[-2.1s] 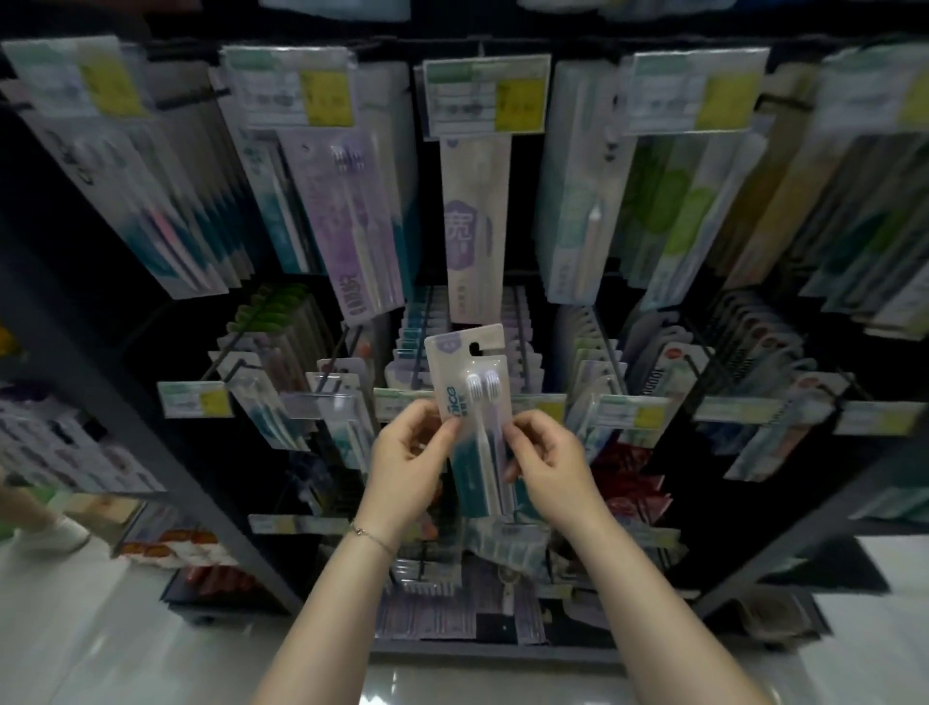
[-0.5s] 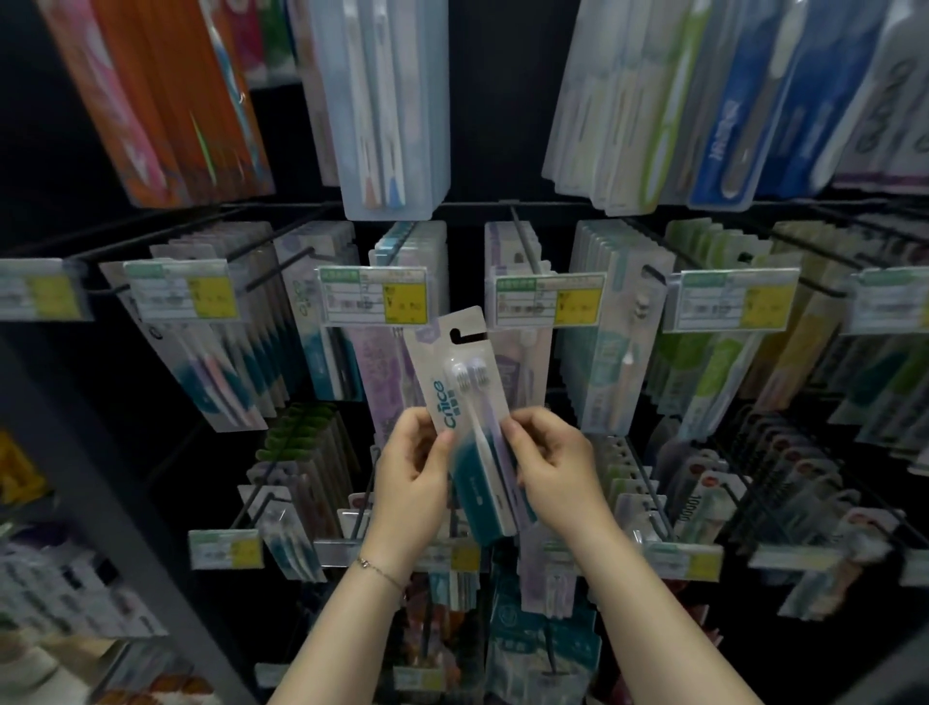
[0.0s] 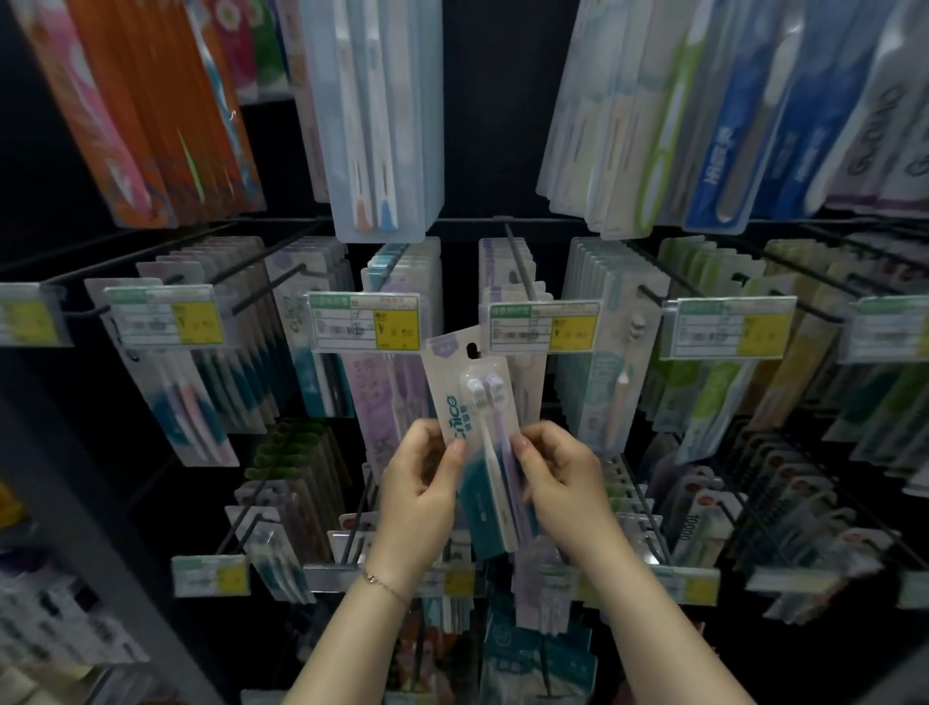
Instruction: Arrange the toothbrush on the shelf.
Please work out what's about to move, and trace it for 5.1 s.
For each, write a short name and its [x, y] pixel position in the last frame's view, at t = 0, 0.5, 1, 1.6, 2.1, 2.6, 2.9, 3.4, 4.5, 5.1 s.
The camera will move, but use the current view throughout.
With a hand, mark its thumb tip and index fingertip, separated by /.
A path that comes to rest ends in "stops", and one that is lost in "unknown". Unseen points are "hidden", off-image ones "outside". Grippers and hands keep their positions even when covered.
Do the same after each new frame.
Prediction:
Cnice twin pack with white and lilac toothbrushes: [480, 442] [411, 457] [278, 452] [280, 398] stops
purple twin toothbrush pack: [389, 392] [389, 392] [389, 392] [389, 392] [389, 392] [389, 392] [389, 392] [399, 383] [400, 468] [521, 578]
left hand: [462, 432]/[465, 445] [382, 437]/[392, 448] [245, 429]/[259, 442] [249, 370]/[261, 357] [245, 408]/[234, 401] [374, 404]/[368, 384] [377, 390]/[361, 380] [374, 380]/[379, 380] [364, 443]/[373, 453] [495, 556]/[499, 571]
right hand: [513, 436]/[504, 450] [442, 442]/[432, 454] [314, 430]/[304, 445] [313, 386]/[307, 400] [323, 421]/[319, 423] [440, 427]/[437, 442] [488, 421]/[482, 437] [510, 420]/[504, 438] [555, 468]/[550, 484] [557, 591]/[560, 596]

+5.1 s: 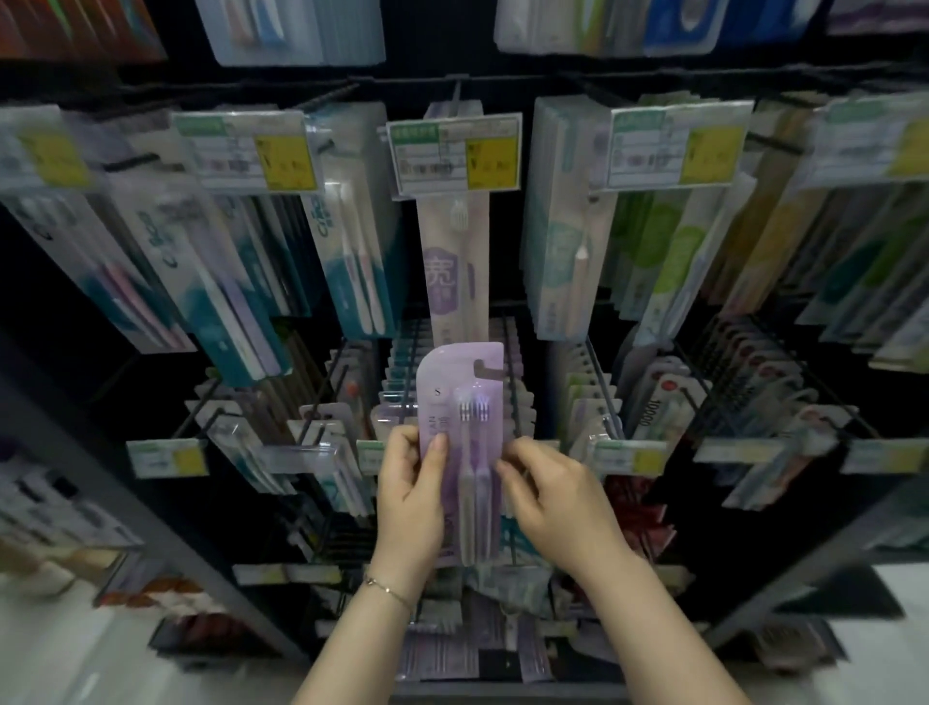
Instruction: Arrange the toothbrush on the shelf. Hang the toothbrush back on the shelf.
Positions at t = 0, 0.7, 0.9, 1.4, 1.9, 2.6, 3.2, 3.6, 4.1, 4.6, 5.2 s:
purple twin toothbrush pack: [464, 451] [485, 515] [484, 518] [478, 528] [481, 496] [507, 484] [505, 469] stops
Cnice twin pack with black and white toothbrushes: hidden hidden hidden hidden hidden hidden hidden hidden [503, 420] [485, 422] [467, 474]
left hand: [440, 432]/[444, 445] [462, 508]/[467, 513] [462, 515]/[466, 520] [456, 528]/[463, 530] [461, 499]/[469, 500] [488, 484]/[496, 481] [466, 460]/[472, 450] [473, 449]/[484, 436] [472, 460]/[481, 448] [472, 455]/[479, 453] [449, 485]/[454, 493]
right hand: [501, 463]/[505, 467] [512, 526]/[520, 532] [509, 529]/[515, 533] [505, 534]/[509, 535] [514, 500]/[518, 510] [536, 490]/[533, 491] [530, 454]/[525, 428] [525, 449]/[517, 437] [536, 433]/[530, 424] [526, 434]/[517, 428] [530, 431]/[516, 420]

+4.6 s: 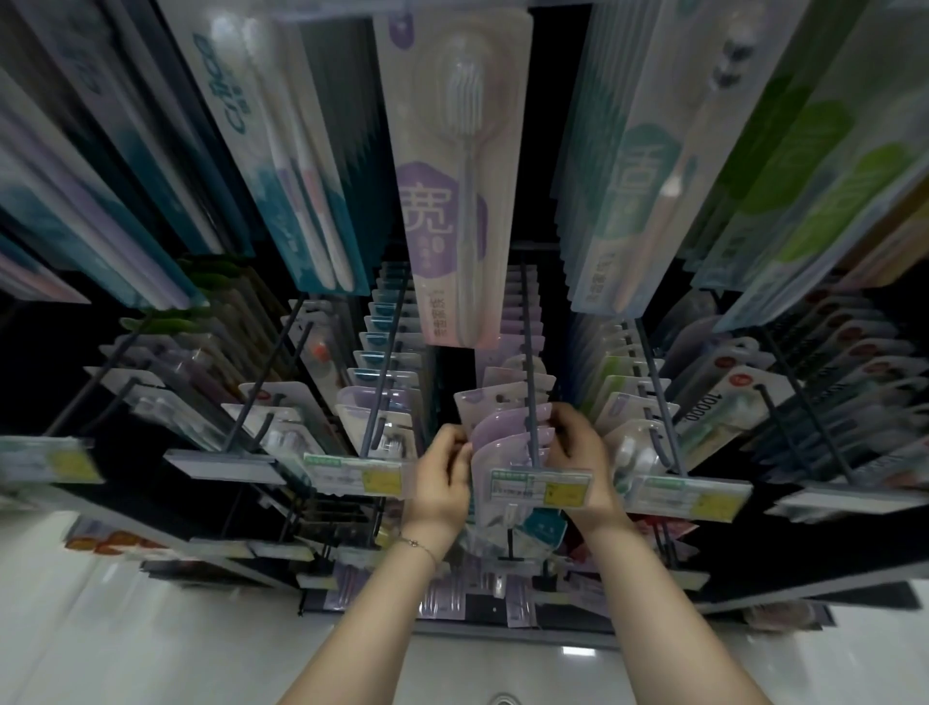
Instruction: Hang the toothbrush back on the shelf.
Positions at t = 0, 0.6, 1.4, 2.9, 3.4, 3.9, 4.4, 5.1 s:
Cnice twin pack with black and white toothbrushes: [486, 407] [460, 471] [445, 486] [444, 563] [444, 614] [378, 613] [165, 535] outside
Cnice twin pack with purple and pink toothbrushes: [511, 378] [513, 396] hidden [568, 564] [576, 603] [489, 592] [294, 521] [75, 415]
left hand: [468, 446]/[476, 443] [437, 479]/[442, 490] [417, 489]/[424, 497] [416, 550]/[419, 562] [412, 595]/[419, 607] [345, 578]/[349, 613] [147, 499]/[160, 510] outside
right hand: [537, 423]/[527, 415] [543, 424]/[527, 412] [533, 455]/[527, 445] [596, 556]/[592, 564] [603, 592]/[602, 606] [521, 568]/[510, 571] [324, 471]/[300, 463] [84, 341]/[60, 341]

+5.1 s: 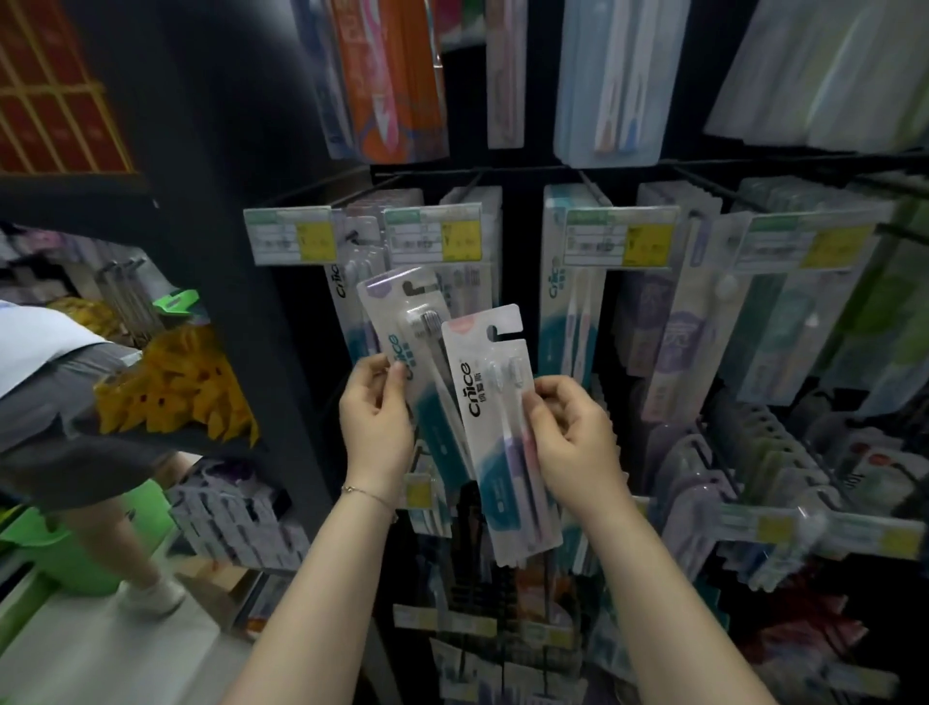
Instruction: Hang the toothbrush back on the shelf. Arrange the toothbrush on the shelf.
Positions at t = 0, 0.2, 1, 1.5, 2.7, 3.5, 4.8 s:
Cnice twin pack with black and white toothbrushes: [421, 381] [419, 345] [454, 303] [462, 316] stops
Cnice twin pack with purple and pink toothbrushes: [502, 436] [500, 412] [438, 387] [375, 358] [365, 315] stops
left hand: [397, 363]/[405, 361] [396, 320]/[405, 320] [392, 322]/[402, 327] [317, 332]/[332, 327] [373, 421]/[368, 407] [460, 549]/[457, 530] [418, 489]/[410, 469]
right hand: [527, 393]/[515, 393] [523, 370]/[511, 373] [448, 338]/[440, 343] [377, 302]/[373, 317] [417, 403]/[421, 399] [500, 539]/[505, 533] [435, 498]/[447, 480]

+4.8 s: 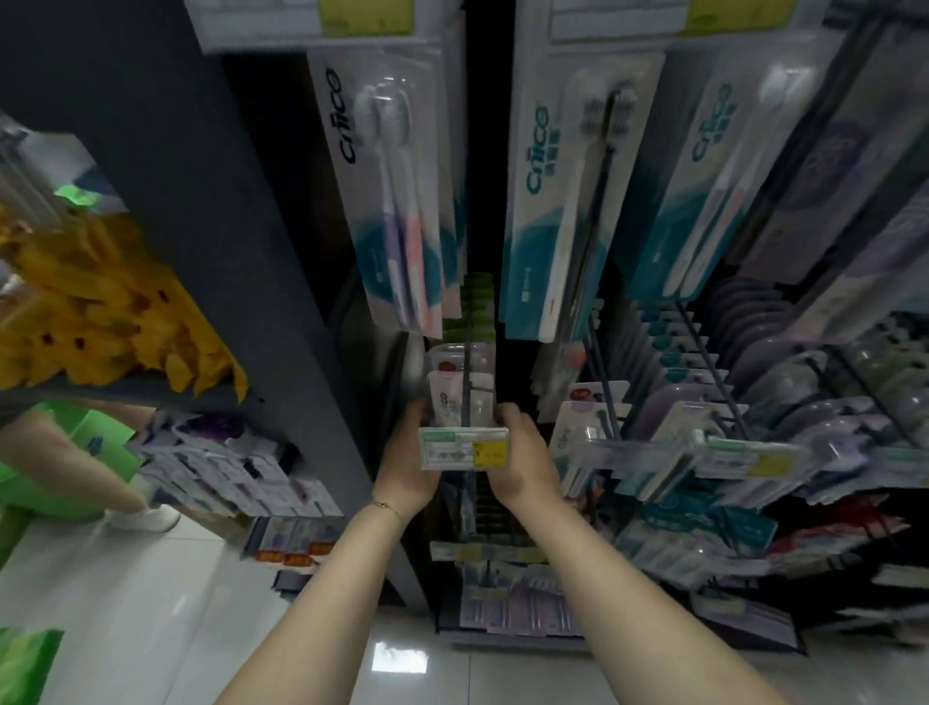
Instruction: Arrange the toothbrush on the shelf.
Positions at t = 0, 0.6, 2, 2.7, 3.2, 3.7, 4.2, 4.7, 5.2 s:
Cnice twin pack with pale blue and white toothbrushes: [462, 414] [448, 436] [445, 486] [437, 480] [439, 487] [436, 485] [439, 490] [428, 514] [407, 569]
white GuDiao single toothbrush pack: hidden [461, 361] [473, 418] [475, 415] [470, 405] [481, 418] [467, 417] [483, 464] [498, 544]
left hand: [459, 429]/[445, 405] [431, 429]/[438, 427] [420, 460]/[428, 462] [415, 452]/[422, 456] [417, 455]/[425, 461] [415, 455]/[423, 459] [414, 462]/[425, 462] [403, 484]/[408, 494] [377, 531]/[385, 537]
right hand: [479, 438]/[489, 414] [474, 418]/[481, 387] [470, 422]/[476, 395] [480, 407]/[493, 374] [488, 418]/[499, 373] [477, 412]/[488, 374] [476, 431]/[493, 393] [487, 450]/[481, 418] [480, 509]/[480, 479]

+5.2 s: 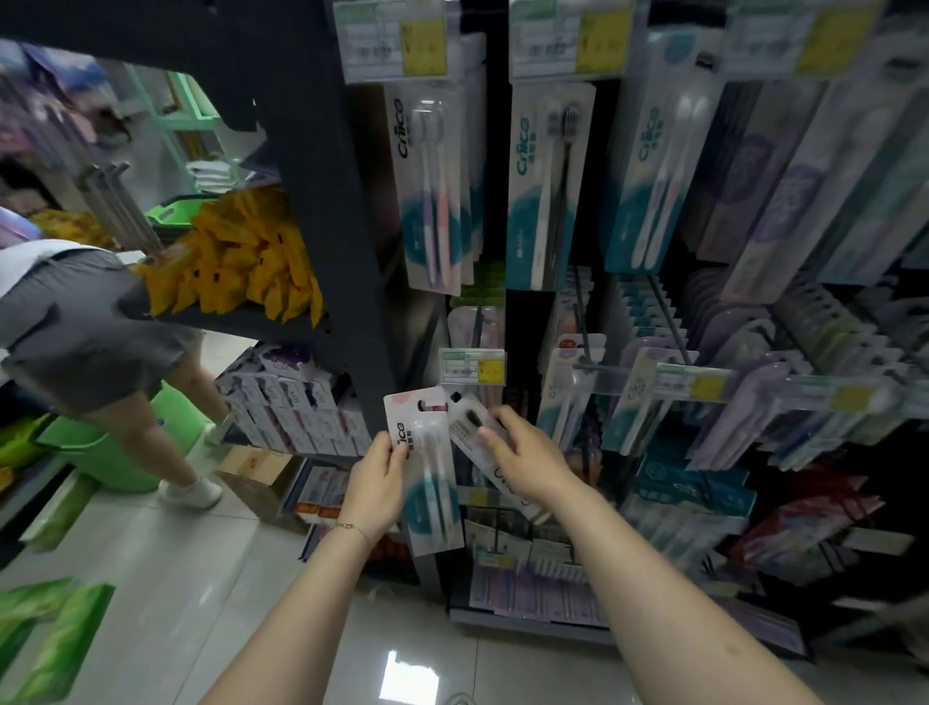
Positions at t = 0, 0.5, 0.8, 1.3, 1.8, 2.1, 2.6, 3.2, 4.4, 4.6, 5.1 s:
Cnice twin pack with pale blue and white toothbrushes: [424, 471] [394, 433] [399, 371] [434, 239] [449, 211] [434, 198] [435, 184] stops
white GuDiao single toothbrush pack: [496, 458] [494, 457] [504, 390] [540, 337] [549, 310] [564, 317] [610, 315] [689, 288] [791, 285] [808, 287] [786, 296]
left hand: [402, 439]/[408, 449] [366, 405]/[373, 423] [369, 347]/[378, 367] [375, 180]/[399, 197] [396, 131]/[419, 144] [406, 149]/[391, 140] [465, 233]/[448, 203] [597, 275]/[597, 259] [534, 410]/[536, 380] [537, 415]/[537, 385] [543, 394]/[552, 385]
right hand: [482, 424]/[485, 411] [484, 428]/[479, 425] [512, 354]/[501, 354] [555, 292]/[544, 291] [567, 271]/[551, 268] [581, 281]/[571, 275] [629, 277]/[619, 280] [716, 254]/[702, 260] [821, 259]/[802, 263] [845, 263]/[812, 266] [814, 279]/[805, 277]

